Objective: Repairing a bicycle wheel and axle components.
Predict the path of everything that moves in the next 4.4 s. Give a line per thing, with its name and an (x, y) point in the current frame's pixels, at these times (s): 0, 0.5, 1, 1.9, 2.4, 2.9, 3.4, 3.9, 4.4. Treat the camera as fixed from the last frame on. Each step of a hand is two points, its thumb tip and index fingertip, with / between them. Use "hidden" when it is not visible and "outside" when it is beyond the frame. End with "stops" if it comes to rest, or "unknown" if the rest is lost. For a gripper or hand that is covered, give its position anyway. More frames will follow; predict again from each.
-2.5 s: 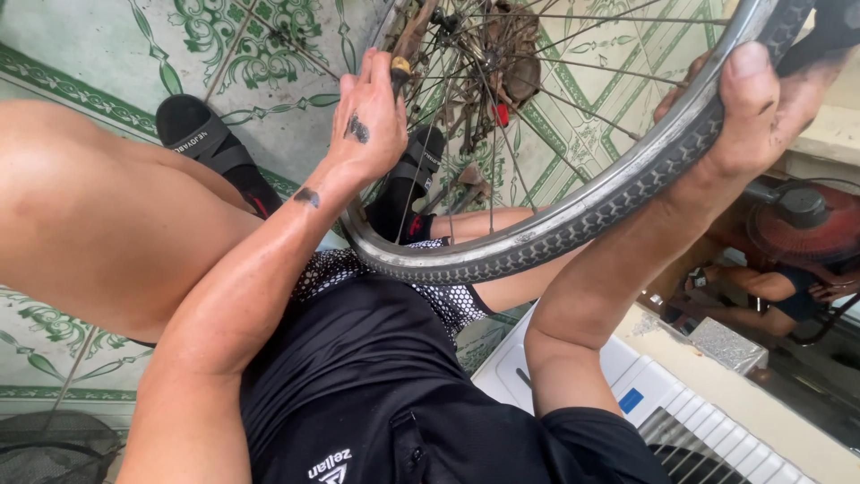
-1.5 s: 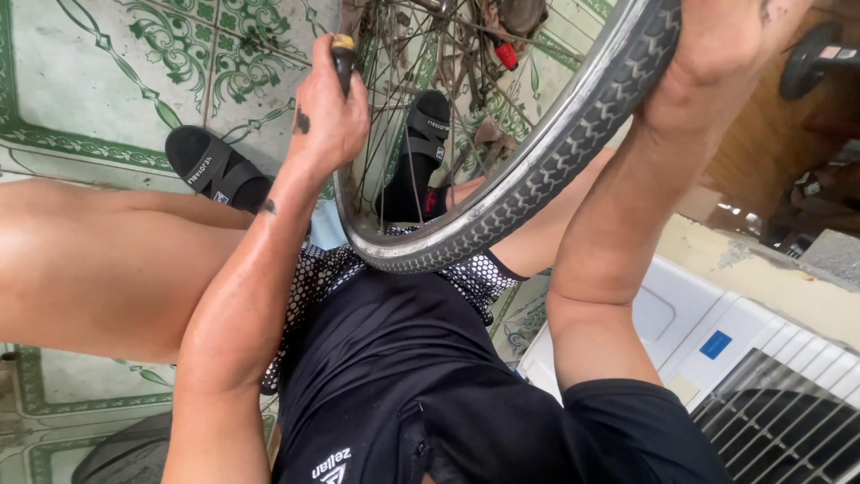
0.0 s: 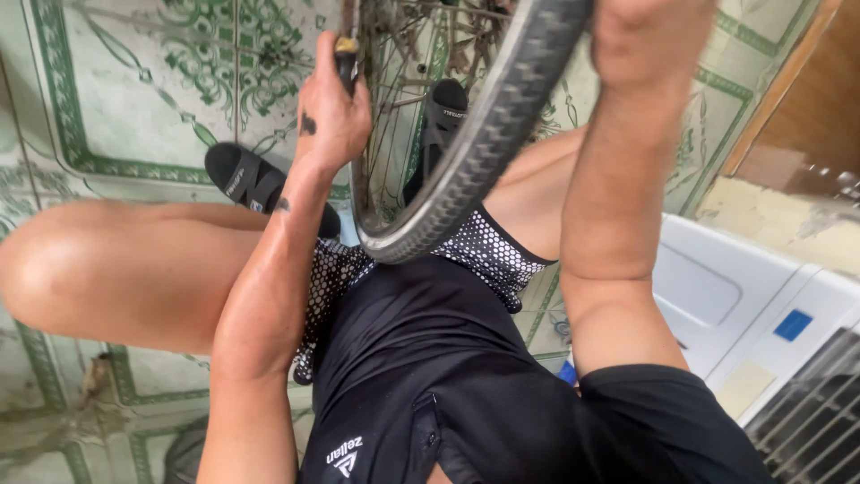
bicycle wheel with black tire and silver hub: (430, 40) (365, 4) outside outside outside outside outside outside outside
yellow and black handled pliers: (347, 56) (306, 49) (309, 50) (309, 55) (309, 57) (298, 44) (300, 37) (261, 54) (255, 56)
flat black wrench: hidden (494, 22) (425, 37) (420, 41) (420, 50) (420, 58) outside (420, 22) (421, 27)
left hand: (363, 79)/(342, 35) (347, 80)/(317, 43) (349, 73)/(299, 28) (319, 69)/(327, 66) (343, 84)/(304, 39) (322, 74)/(289, 24) (313, 80)/(314, 49) (295, 76)/(268, 44) (284, 72)/(259, 37)

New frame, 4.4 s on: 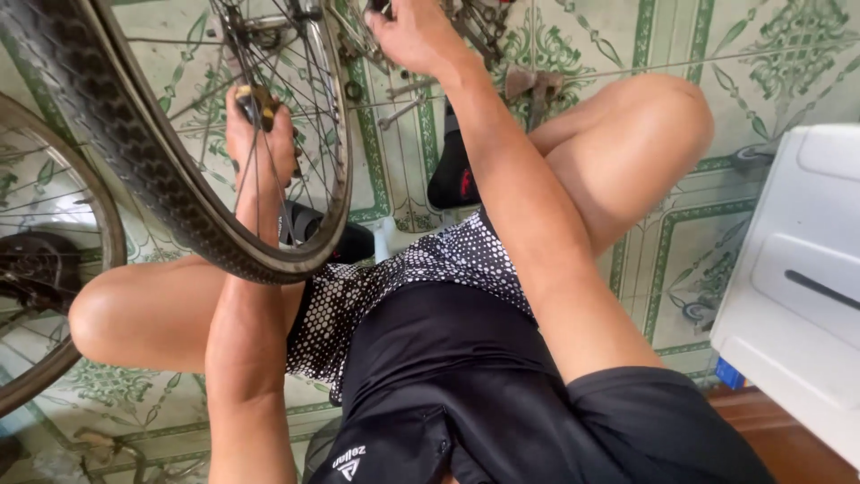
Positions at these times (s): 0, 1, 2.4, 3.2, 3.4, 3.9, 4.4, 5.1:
bicycle wheel with black tire and silver hub: (266, 24) (270, 13) (268, 28) (257, 9) (250, 9) (269, 17) stops
yellow and black handled pliers: (254, 100) (256, 94) (256, 103) (247, 88) (241, 87) (257, 95) stops
flat black wrench: (379, 7) outside (354, 56) (339, 46) (330, 49) (347, 36) (357, 22) (350, 69)
right hand: (369, 16)/(380, 6) (336, 8)/outside (339, 59)/(344, 63) (356, 70)/(350, 32) (348, 72)/(342, 44) (348, 55)/(350, 45) (356, 36)/(348, 15) (351, 80)/(347, 80)

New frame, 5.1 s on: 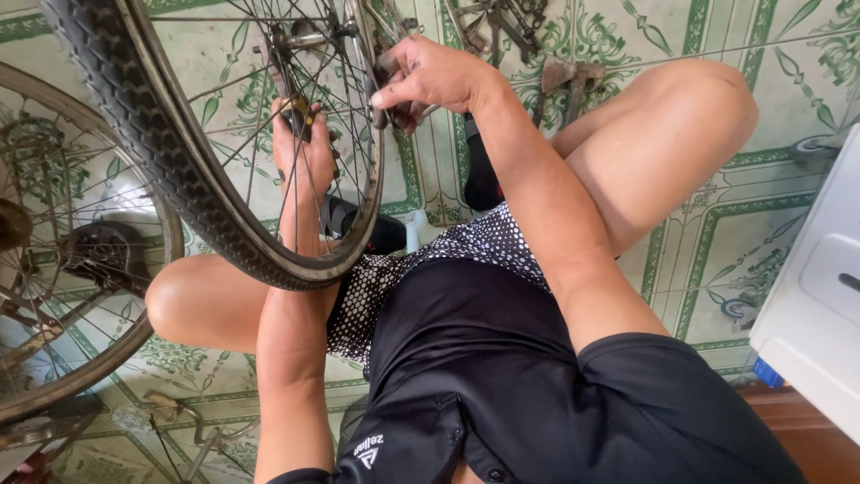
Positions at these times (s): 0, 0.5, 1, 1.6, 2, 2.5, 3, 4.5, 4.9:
bicycle wheel with black tire and silver hub: (306, 39) (307, 38) (319, 44) (321, 35) (305, 33) (319, 31) (314, 38) (217, 72) (227, 41)
yellow and black handled pliers: (297, 113) (297, 112) (304, 114) (301, 109) (293, 107) (300, 104) (297, 109) (241, 135) (242, 117)
flat black wrench: (378, 87) (373, 73) (376, 30) (376, 38) (364, 56) (374, 31) (366, 35) (399, 25) (435, 34)
left hand: (320, 116)/(293, 93) (320, 114)/(298, 94) (325, 114)/(303, 95) (324, 114)/(290, 87) (315, 106)/(297, 91) (324, 108)/(291, 83) (319, 108)/(295, 87) (262, 131)/(230, 118) (261, 117)/(238, 104)
right hand: (378, 98)/(375, 97) (361, 80)/(363, 88) (380, 34)/(370, 18) (384, 60)/(388, 49) (367, 75)/(374, 72) (379, 51)/(385, 39) (375, 51)/(373, 39) (385, 21)/(393, 19) (433, 46)/(439, 42)

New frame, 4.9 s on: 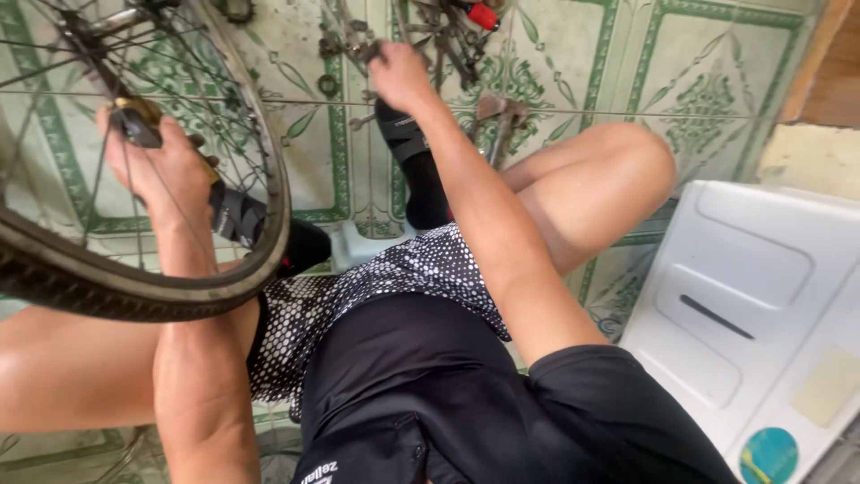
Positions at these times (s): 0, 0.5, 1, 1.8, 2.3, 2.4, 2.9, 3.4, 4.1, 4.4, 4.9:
bicycle wheel with black tire and silver hub: (118, 21) (96, 31) (70, 95) (73, 40) (67, 43) (69, 37) (76, 37) (145, 31) (157, 38) (171, 41) (181, 39)
yellow and black handled pliers: (134, 116) (133, 106) (108, 101) (103, 99) (100, 104) (103, 106) (118, 110) (155, 123) (163, 126) (177, 126) (177, 123)
flat black wrench: (370, 52) (369, 76) (368, 96) (373, 64) (359, 59) (351, 61) (343, 59) (316, 51) (256, 33) (255, 23) (250, 27)
left hand: (162, 118)/(129, 99) (164, 116)/(129, 92) (145, 114)/(119, 90) (135, 101)/(89, 75) (132, 104)/(93, 83) (135, 108)/(80, 87) (147, 110)/(98, 90) (183, 123)/(165, 109) (191, 124)/(180, 116) (203, 125)/(182, 116) (203, 122)/(179, 111)
right hand: (368, 65)/(373, 61) (459, 49)/(470, 37) (369, 122)/(382, 94) (368, 78)/(375, 68) (364, 77)/(366, 64) (359, 77)/(360, 61) (340, 72)/(348, 52) (363, 28)/(365, 27) (254, 49)/(242, 15) (267, 40)/(239, 5) (257, 45)/(244, 30)

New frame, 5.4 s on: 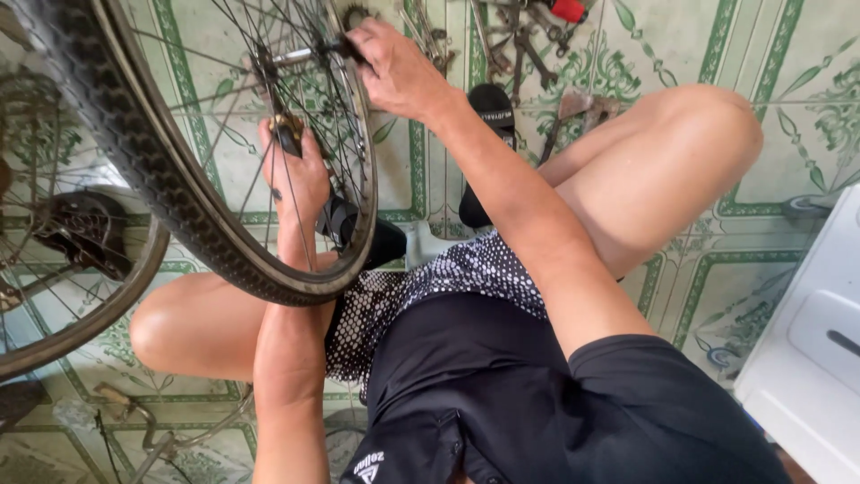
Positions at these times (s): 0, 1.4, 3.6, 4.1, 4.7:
flat black wrench: (349, 50) (383, 59) (457, 47) (442, 38) (424, 28)
right hand: (351, 64)/(345, 41) (382, 66)/(382, 42) (458, 62)/(460, 51) unknown

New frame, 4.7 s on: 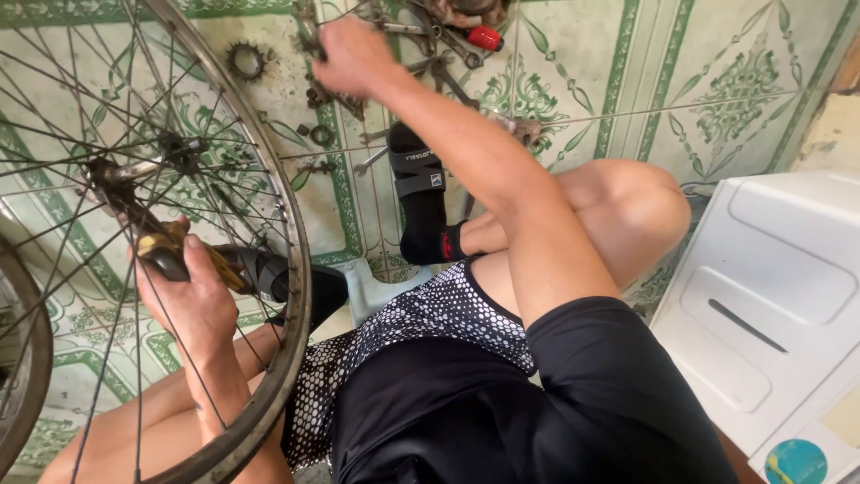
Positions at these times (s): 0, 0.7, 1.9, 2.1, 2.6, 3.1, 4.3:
bicycle wheel with black tire and silver hub: (140, 169) (139, 174) (153, 156) (152, 156) (156, 158) (146, 160) (138, 157)
flat black wrench: (316, 47) hidden outside outside (456, 3) outside (407, 20)
round dark metal bowl: (473, 4) outside (561, 8) stops
left hand: (190, 239)/(166, 226) (190, 250)/(168, 235) (199, 230)/(185, 221) (200, 233)/(185, 222) (199, 232)/(182, 220) (196, 241)/(174, 226) (188, 243)/(167, 230)
right hand: (321, 59)/(335, 54) (431, 18)/outside (479, 2)/outside (462, 23)/outside (461, 28)/outside (470, 10)/outside (409, 43)/(409, 13)

